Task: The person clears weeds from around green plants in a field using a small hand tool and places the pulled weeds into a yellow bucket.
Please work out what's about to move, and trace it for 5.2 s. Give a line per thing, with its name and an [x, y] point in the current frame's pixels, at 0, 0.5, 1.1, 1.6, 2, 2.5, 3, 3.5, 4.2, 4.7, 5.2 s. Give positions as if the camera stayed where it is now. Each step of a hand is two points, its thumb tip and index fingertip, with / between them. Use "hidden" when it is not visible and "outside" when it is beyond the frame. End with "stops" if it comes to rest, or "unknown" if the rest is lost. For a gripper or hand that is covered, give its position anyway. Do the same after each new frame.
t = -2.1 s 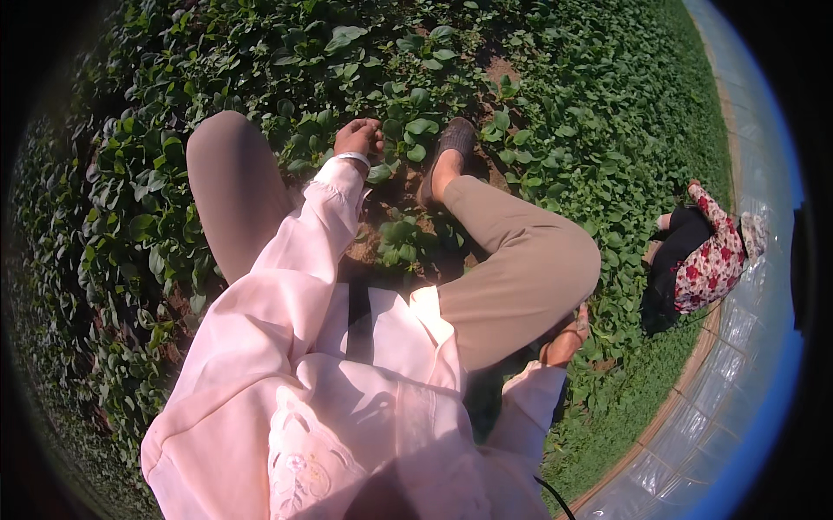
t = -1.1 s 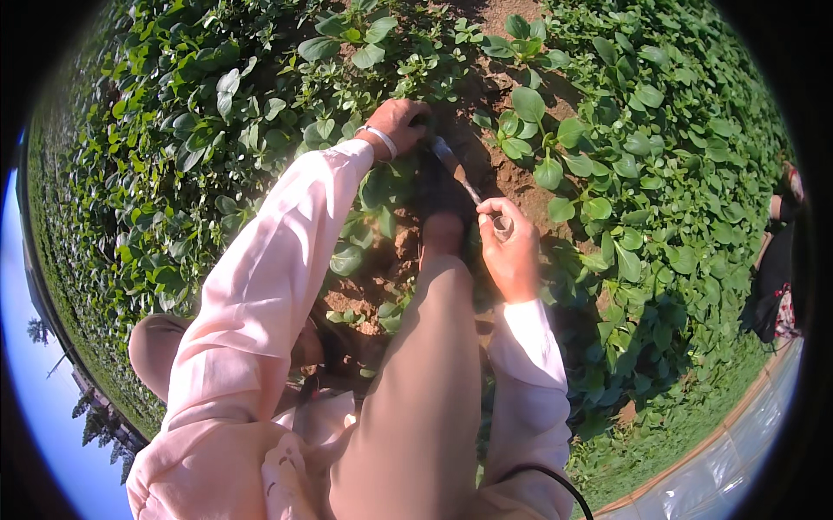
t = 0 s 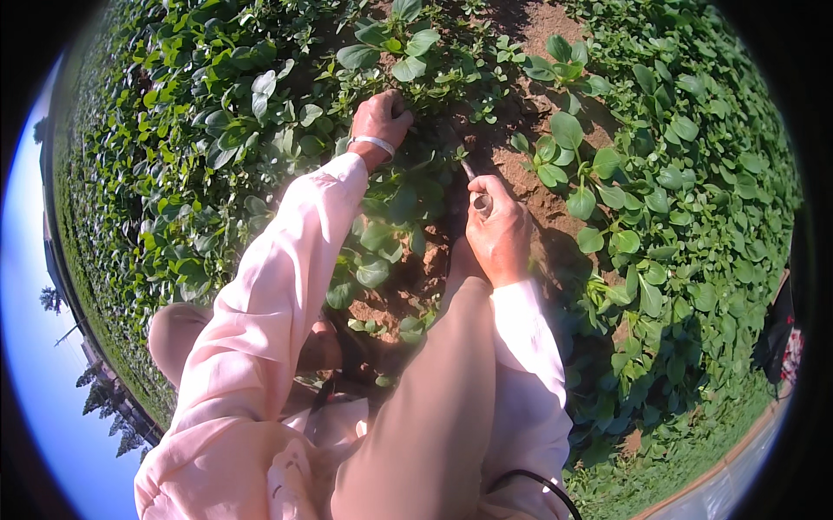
small metal weeding tool: [470, 174] [465, 150] [457, 157] [449, 144] [468, 182] [448, 204] [456, 195] [430, 198] [446, 217] [450, 209] [421, 193]
large bunch of weeds: [410, 91] [412, 82] [397, 91] [422, 94] [419, 90] [407, 95] [376, 103] [374, 105] [350, 114] [357, 116] [363, 127]
left hand: [409, 116]/[397, 113] [405, 91]/[406, 79] [379, 99]/[383, 87] [404, 115]/[399, 103] [399, 111]/[403, 97] [386, 122]/[388, 112] [360, 132]/[362, 122] [359, 138]/[368, 130] [349, 144]/[353, 142] [359, 135]/[356, 150] [370, 151]/[364, 150]
right hand: [479, 207]/[478, 190] [471, 194]/[473, 177] [474, 198]/[470, 181] [450, 162]/[451, 150] [461, 187]/[459, 172] [452, 207]/[448, 191] [469, 223]/[468, 210] [432, 204]/[425, 190] [456, 227]/[448, 211] [449, 216]/[442, 199] [448, 233]/[437, 220]

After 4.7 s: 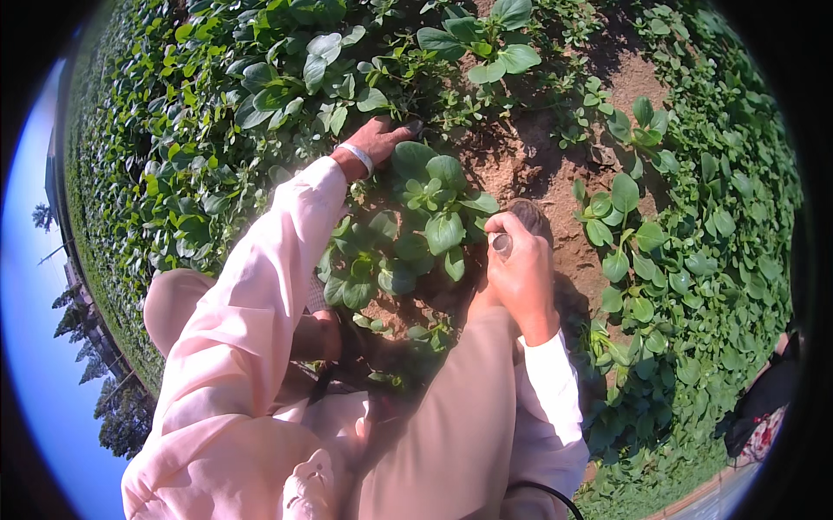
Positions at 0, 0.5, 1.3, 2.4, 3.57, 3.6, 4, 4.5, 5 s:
small metal weeding tool: [498, 240] [475, 217] [466, 224] [462, 264] [469, 216] [469, 219] [474, 197] [431, 168] [423, 152]
large bunch of weeds: [414, 104] [417, 117] [401, 123] [428, 168] [426, 124] [426, 120] [365, 124] [358, 114] [365, 98]
left hand: [414, 127]/[403, 139] [421, 146]/[412, 141] [384, 137]/[378, 124] [436, 202]/[410, 199] [434, 156]/[410, 155] [442, 157]/[416, 156] [362, 180]/[362, 153] [353, 138]/[341, 126] [365, 115]/[359, 106]
right hand: [495, 246]/[494, 229] [491, 264]/[485, 250] [489, 274]/[483, 256] [464, 270]/[460, 247] [469, 226]/[467, 207] [471, 227]/[469, 208] [487, 236]/[487, 222] [444, 207]/[442, 189] [438, 189]/[435, 171]

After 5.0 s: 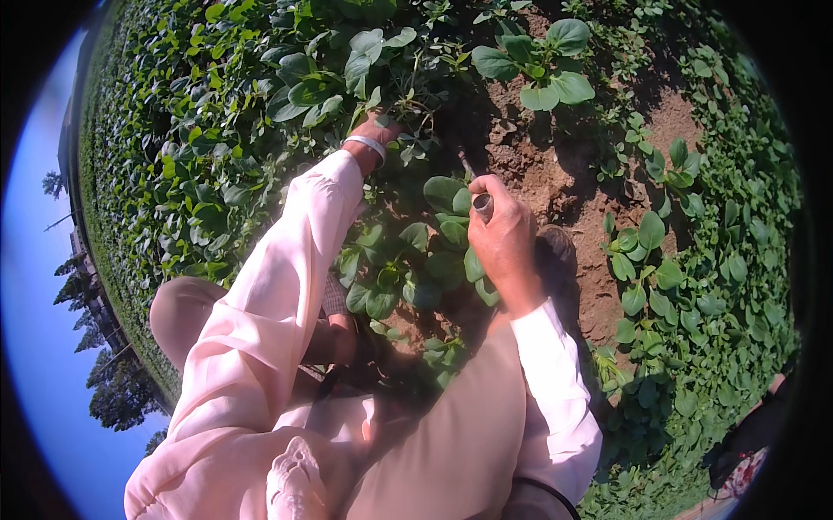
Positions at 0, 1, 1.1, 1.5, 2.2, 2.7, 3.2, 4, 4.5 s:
small metal weeding tool: [469, 170] [512, 232] [503, 255] [506, 257] [489, 256] [487, 236] [503, 252] [491, 261] [476, 231]
large bunch of weeds: [406, 101] [360, 122] [410, 141] [444, 164] [446, 148] [434, 153] [419, 157] [432, 184] [340, 159]
left hand: [405, 119]/[398, 109] [362, 152]/[372, 137] [411, 174]/[415, 162] [441, 191]/[427, 188] [442, 187]/[431, 182] [421, 196]/[432, 187] [406, 191]/[416, 184] [426, 219]/[422, 214] [325, 182]/[334, 174]
right hand: [478, 209]/[479, 191] [525, 281]/[525, 268] [517, 294]/[517, 283] [515, 298]/[516, 283] [484, 260]/[483, 248] [495, 272]/[497, 252] [521, 286]/[519, 274] [506, 295]/[504, 278] [503, 282]/[499, 263]

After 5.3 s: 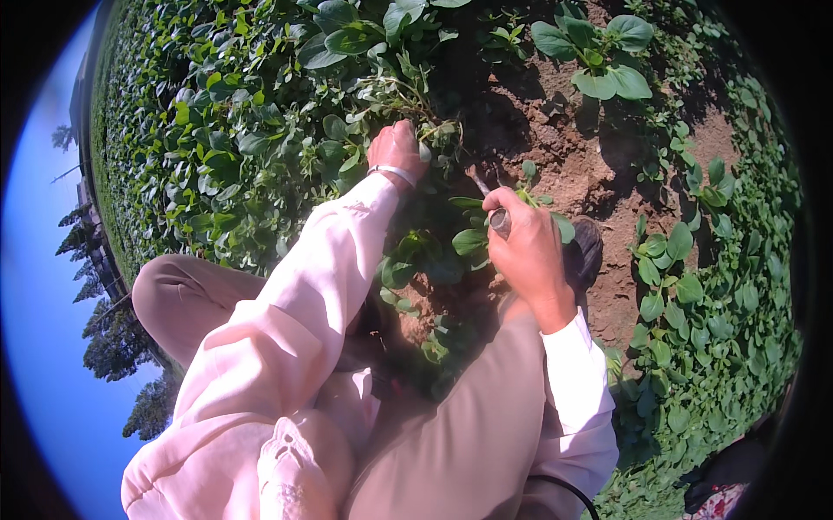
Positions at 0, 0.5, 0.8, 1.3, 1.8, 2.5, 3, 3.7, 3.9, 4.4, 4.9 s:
small metal weeding tool: [482, 186] [490, 151] [463, 180] [462, 179] [471, 165] [464, 130] [462, 121] [470, 108] [468, 96] [436, 63] [442, 61]
large bunch of weeds: [404, 110] [342, 105] [400, 116] [388, 110] [338, 94] [343, 87] [402, 58] [361, 35] [352, 38] [333, 46] [323, 52]
left hand: [418, 147]/[407, 142] [359, 133]/[366, 126] [415, 138]/[407, 136] [405, 114]/[415, 113] [335, 94]/[352, 94] [363, 94]/[362, 86] [412, 94]/[399, 73] [369, 38]/[366, 31] [347, 32]/[357, 34] [325, 44]/[334, 39] [307, 53]/[324, 46]
right hand: [493, 223]/[493, 208] [504, 195]/[504, 183] [482, 225]/[477, 205] [484, 219]/[478, 207] [471, 170]/[465, 155] [462, 141]/[461, 126] [452, 133]/[455, 119] [473, 136]/[473, 117] [477, 136]/[477, 117] [447, 95]/[448, 80] [447, 79]/[445, 65]

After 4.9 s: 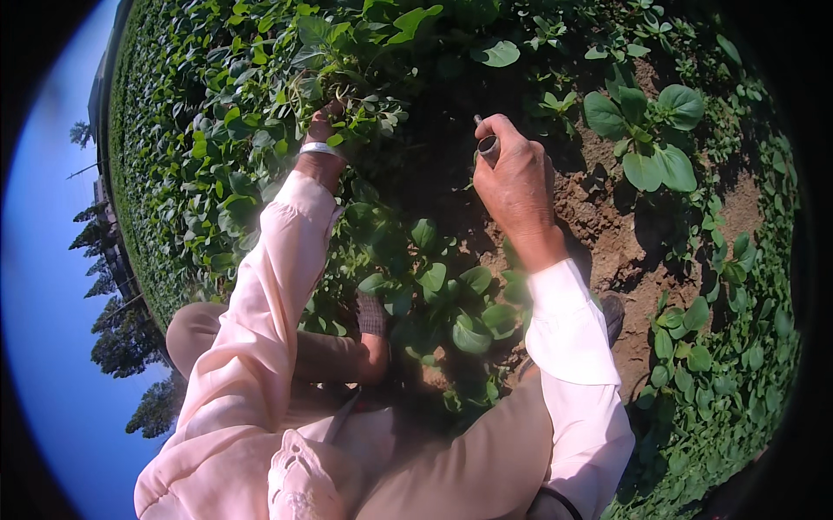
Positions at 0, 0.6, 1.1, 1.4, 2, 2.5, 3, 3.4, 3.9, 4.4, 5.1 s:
small metal weeding tool: [482, 130] [491, 148] [504, 162] [472, 199] [492, 206] [354, 106] [338, 179] [389, 219] [439, 186] [425, 182] [420, 149]
large bunch of weeds: [349, 101] [366, 102] [420, 70] [333, 111] [350, 128] [147, 396] [272, 444] [288, 462] hidden hidden hidden
left hand: [331, 99]/[349, 92] [381, 117]/[388, 102] [438, 95]/[432, 81] [331, 121]/[334, 112] [341, 146]/[343, 125] [198, 406]/[190, 390] [274, 453]/[271, 451] [275, 457]/[278, 449] [249, 279]/[251, 272] [413, 155]/[408, 148] [390, 100]/[394, 94]
right hand: [486, 151]/[485, 136] [491, 153]/[489, 142] [511, 202]/[511, 180] [491, 236]/[485, 223] [518, 247]/[517, 234] [455, 102]/[442, 100] [365, 174]/[359, 175] [441, 256]/[432, 249] [466, 216]/[459, 193] [441, 211]/[438, 200] [426, 161]/[426, 156]

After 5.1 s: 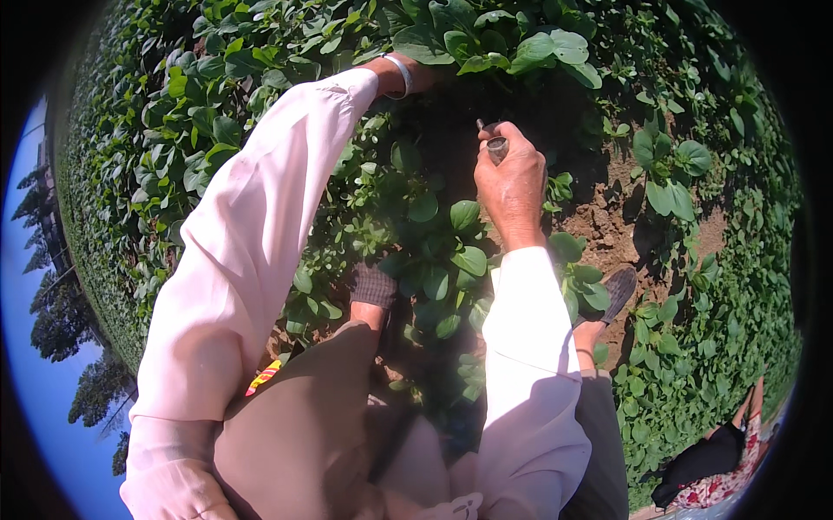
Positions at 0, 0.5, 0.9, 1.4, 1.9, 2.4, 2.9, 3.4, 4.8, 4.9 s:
small metal weeding tool: [484, 133] [458, 161] [442, 152] [438, 144] [460, 101] [429, 161] [418, 131] [452, 179] [412, 220] [408, 222]
small bunch of weeds: hidden hidden hidden hidden hidden [402, 109] [403, 100] [376, 82] [359, 165] [345, 158]
left hand: [440, 73]/[441, 68] [408, 99]/[418, 72] [399, 88]/[398, 78] [393, 80]/[391, 73] [390, 62]/[387, 52] [409, 130]/[384, 97] [384, 118]/[384, 100] [372, 107]/[367, 93] [349, 186]/[343, 168] [341, 183]/[340, 164]
right hand: [488, 146]/[488, 140] [471, 204]/[470, 183] [441, 176]/[442, 155] [438, 167]/[440, 151] [466, 120]/[464, 114] [447, 211]/[442, 189] [427, 156]/[427, 142] [468, 230]/[468, 217] [433, 263]/[428, 251] [430, 264]/[426, 254]

